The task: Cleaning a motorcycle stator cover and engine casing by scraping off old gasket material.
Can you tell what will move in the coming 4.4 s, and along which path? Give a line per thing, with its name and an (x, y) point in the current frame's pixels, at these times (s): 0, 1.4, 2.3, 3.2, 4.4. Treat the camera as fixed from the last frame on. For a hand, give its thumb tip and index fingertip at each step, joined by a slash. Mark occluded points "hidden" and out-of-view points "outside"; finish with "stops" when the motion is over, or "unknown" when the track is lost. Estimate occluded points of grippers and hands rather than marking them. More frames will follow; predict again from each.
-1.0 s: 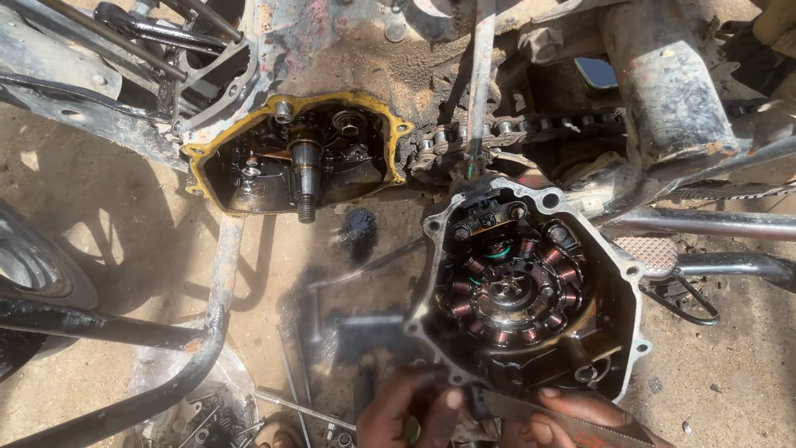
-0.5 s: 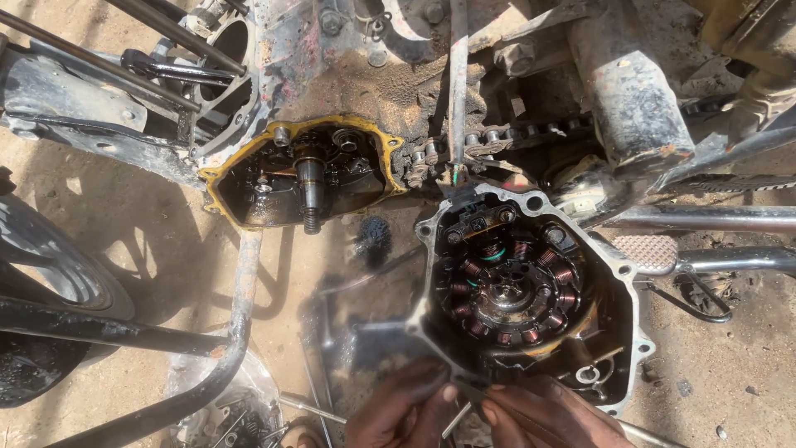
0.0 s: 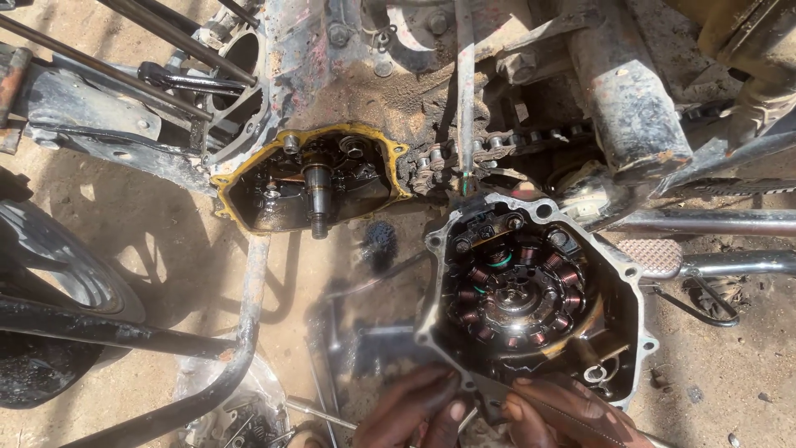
hacksaw blade scraper: (553, 412) (556, 410) (559, 413) (543, 416) (519, 413)
left hand: (458, 403)/(460, 390) (464, 408)/(461, 383) (460, 409)/(461, 382) (461, 411)/(459, 381) (444, 417)/(445, 374)
right hand: (517, 403)/(528, 388) (537, 392)/(543, 393) (532, 389)/(538, 376) (547, 406)/(541, 388) (476, 398)/(479, 385)

